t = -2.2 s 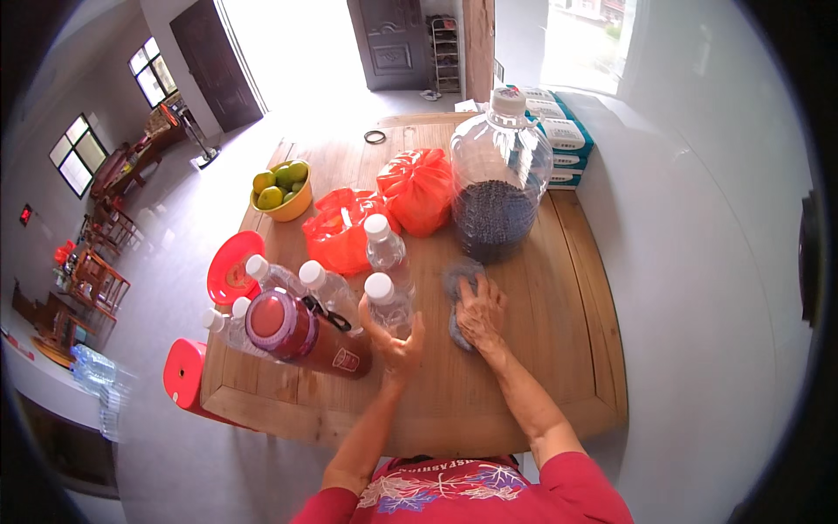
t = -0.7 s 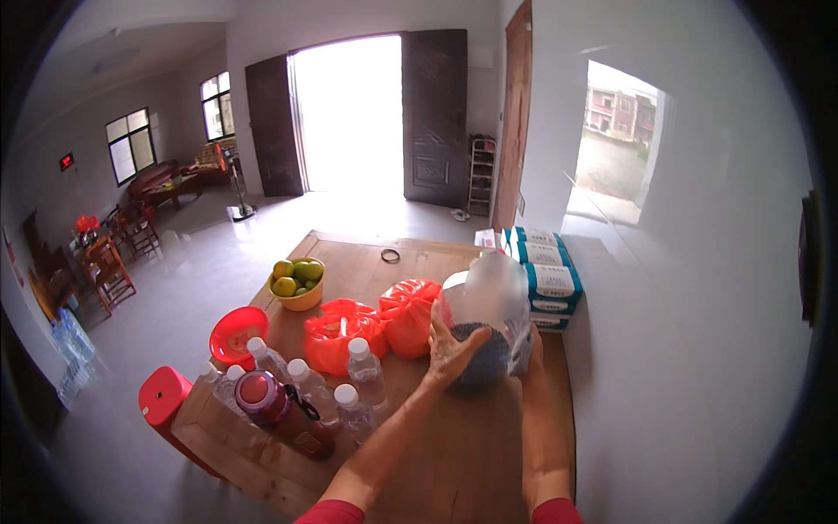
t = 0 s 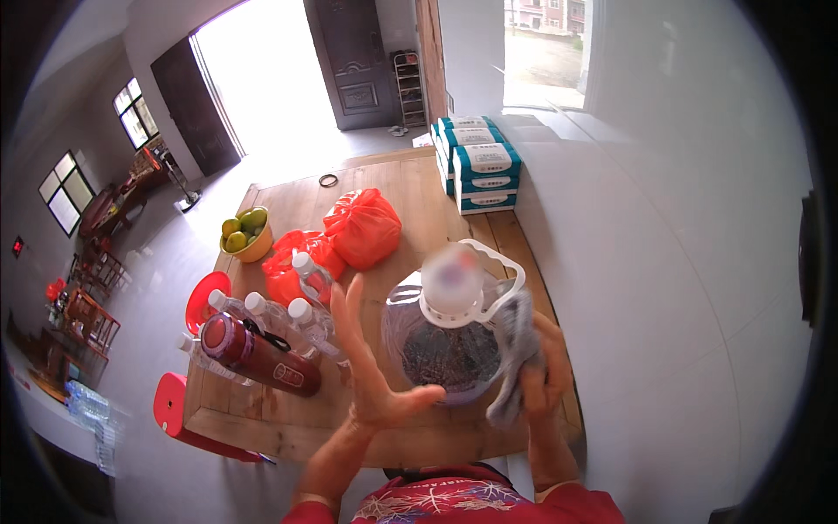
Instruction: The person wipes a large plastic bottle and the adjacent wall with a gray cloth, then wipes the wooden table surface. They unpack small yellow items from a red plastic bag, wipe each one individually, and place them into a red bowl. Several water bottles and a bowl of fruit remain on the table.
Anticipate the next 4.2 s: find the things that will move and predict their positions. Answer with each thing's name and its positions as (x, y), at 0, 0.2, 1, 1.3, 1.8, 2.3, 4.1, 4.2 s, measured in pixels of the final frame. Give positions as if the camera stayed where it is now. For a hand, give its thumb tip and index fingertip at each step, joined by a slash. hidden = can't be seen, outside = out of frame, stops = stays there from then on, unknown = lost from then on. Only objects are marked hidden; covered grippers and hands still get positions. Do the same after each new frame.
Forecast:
large clear plastic bottle with dark grains: (446, 330) (462, 336) (463, 341) (460, 339) (463, 337) (465, 337) (454, 338) (456, 338)
gray cloth: (515, 354) (501, 357) (509, 323) (495, 278) (511, 316) (505, 309) (515, 380) (519, 380)
left hand: (446, 376)/(357, 287) (484, 324)/(437, 255) (478, 319)/(456, 259) (478, 321)/(445, 259) (477, 316)/(441, 258) (470, 314)/(438, 257) (458, 309)/(444, 251) (459, 309)/(443, 250)
right hand: (527, 357)/(527, 325) (516, 343)/(513, 311) (503, 284)/(484, 255) (460, 254)/(445, 243) (512, 326)/(509, 293) (486, 293)/(475, 279) (522, 365)/(518, 335) (525, 363)/(521, 332)

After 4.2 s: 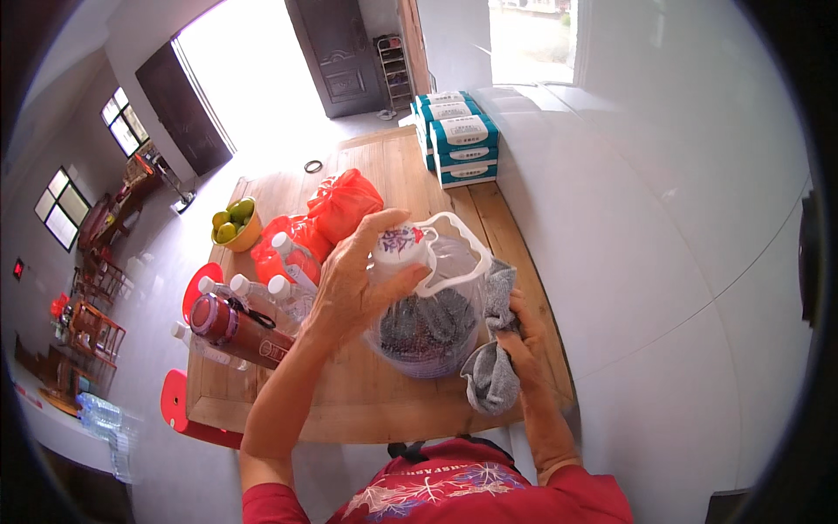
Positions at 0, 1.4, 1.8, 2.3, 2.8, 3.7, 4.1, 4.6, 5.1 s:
large clear plastic bottle with dark grains: (422, 305) (399, 315) (402, 308) (402, 310) (394, 316) (392, 308) (391, 316) (385, 321) (391, 324)
gray cloth: (495, 348) (460, 358) (477, 295) (479, 294) (456, 339) (468, 287) (487, 310) (466, 338) (481, 357)
left hand: (418, 274)/(399, 216) (413, 287)/(391, 220) (409, 279)/(377, 225) (416, 279)/(378, 226) (402, 293)/(379, 229) (396, 295)/(379, 232) (399, 287)/(380, 229) (406, 273)/(389, 218) (408, 272)/(391, 216)
right hand: (500, 331)/(494, 298) (480, 334)/(484, 298) (435, 261)/(420, 235) (424, 286)/(410, 267) (471, 315)/(465, 281) (415, 255)/(397, 248) (448, 292)/(439, 278) (444, 339)/(465, 309) (481, 309)/(481, 291)

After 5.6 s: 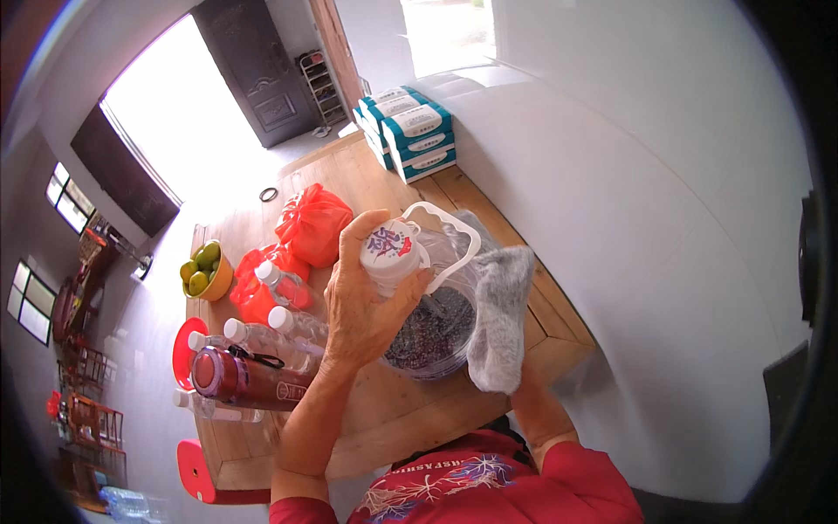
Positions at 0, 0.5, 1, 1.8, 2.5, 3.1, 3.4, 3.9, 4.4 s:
large clear plastic bottle with dark grains: (423, 299) (433, 292) (461, 292) (426, 289) (429, 314) (440, 295) (446, 299) (440, 299) (446, 304)
gray cloth: (499, 310) (493, 305) (469, 344) (394, 355) (413, 229) (400, 261) (406, 248) (435, 245) (413, 295)
left hand: (419, 276)/(378, 217) (453, 303)/(381, 214) (452, 279)/(387, 197) (364, 392)/(372, 339) (426, 269)/(413, 227) (421, 292)/(416, 259) (428, 285)/(432, 251) (451, 271)/(457, 258) (428, 305)/(431, 289)
right hand: (477, 289)/(473, 267) (456, 278)/(450, 258) (442, 342)/(494, 317) (392, 393)/(358, 352) (439, 232)/(431, 196) (468, 232)/(455, 199) (486, 256)/(482, 215) (485, 256)/(487, 210) (482, 244)/(482, 206)

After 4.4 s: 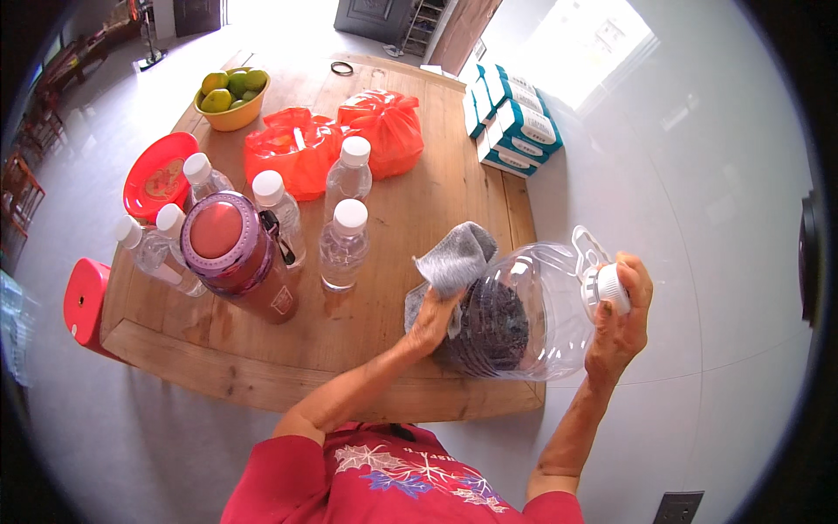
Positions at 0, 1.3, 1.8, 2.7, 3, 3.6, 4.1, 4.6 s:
large clear plastic bottle with dark grains: (526, 314) (534, 268) (541, 268) (534, 267) (535, 271) (539, 282) (561, 266) (566, 261)
gray cloth: (449, 269) (470, 308) (485, 233) (492, 223) (511, 208) (468, 327) (490, 317) (468, 247)
left hand: (461, 288)/(466, 274) (491, 316)/(488, 298) (515, 247)/(512, 239) (502, 229)/(507, 241) (516, 228)/(523, 218) (474, 342)/(496, 339) (483, 328)/(513, 320) (480, 255)/(498, 241)
right hand: (606, 297)/(618, 268) (610, 219)/(632, 210) (606, 235)/(626, 216) (601, 233)/(622, 215) (602, 233)/(624, 214) (612, 256)/(639, 240) (626, 226)/(648, 214) (626, 230)/(649, 213)

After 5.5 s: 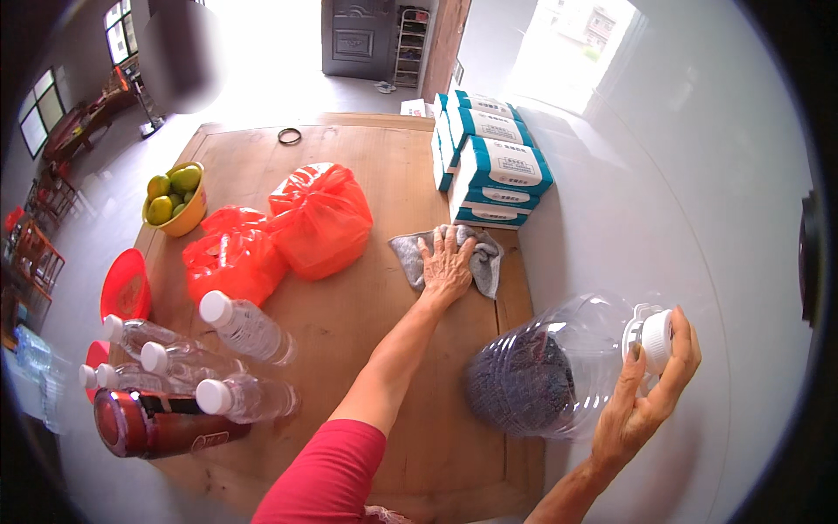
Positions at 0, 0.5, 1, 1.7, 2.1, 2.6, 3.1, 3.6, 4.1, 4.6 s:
large clear plastic bottle with dark grains: (563, 367) (508, 305) (421, 228) stops
gray cloth: (448, 258) (368, 389) (366, 438) (396, 424) (504, 436) (737, 383) (568, 411) (791, 330) (750, 242) (605, 365)
left hand: (460, 265)/(471, 240) (386, 402)/(399, 370) (386, 463)/(401, 422) (374, 409)/(377, 371) (408, 406)/(413, 393) (457, 412)/(452, 373) (457, 414)/(453, 377) (461, 409)/(453, 371) (460, 415)/(453, 377) (456, 418)/(450, 380)
right hand: (645, 348)/(674, 311) (580, 247)/(609, 212) (428, 133)/(454, 98) (375, 414)/(381, 393) (522, 455)/(521, 443) (727, 383)/(751, 353) (557, 399)/(566, 377) (794, 345)/(801, 313) (741, 224)/(738, 194) (580, 337)/(582, 337)

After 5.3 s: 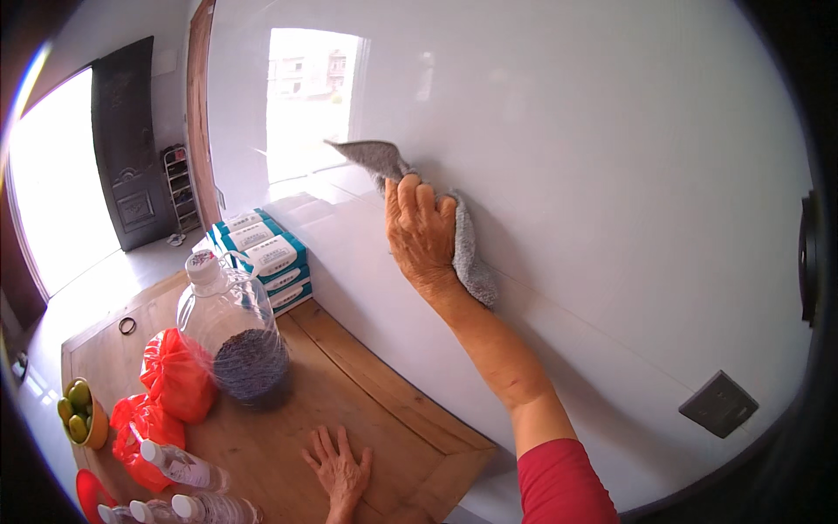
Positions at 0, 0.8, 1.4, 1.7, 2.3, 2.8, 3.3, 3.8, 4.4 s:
gray cloth: (426, 210) (472, 238) (609, 242) (513, 251) (757, 259) (733, 221) hidden (784, 333) (565, 313)
left hand: (370, 454)/(340, 431) (367, 454)/(340, 430) (370, 452)/(342, 429) (364, 451)/(337, 428) (363, 445)/(339, 424) (351, 443)/(328, 423) (361, 440)/(335, 419) (347, 441)/(327, 421) (359, 445)/(334, 427)
right hand: (396, 196)/(405, 184) (466, 238)/(466, 218) (606, 250)/(612, 219) (507, 241)/(502, 229) (762, 250)/(785, 233) (744, 205)/(750, 176) unknown

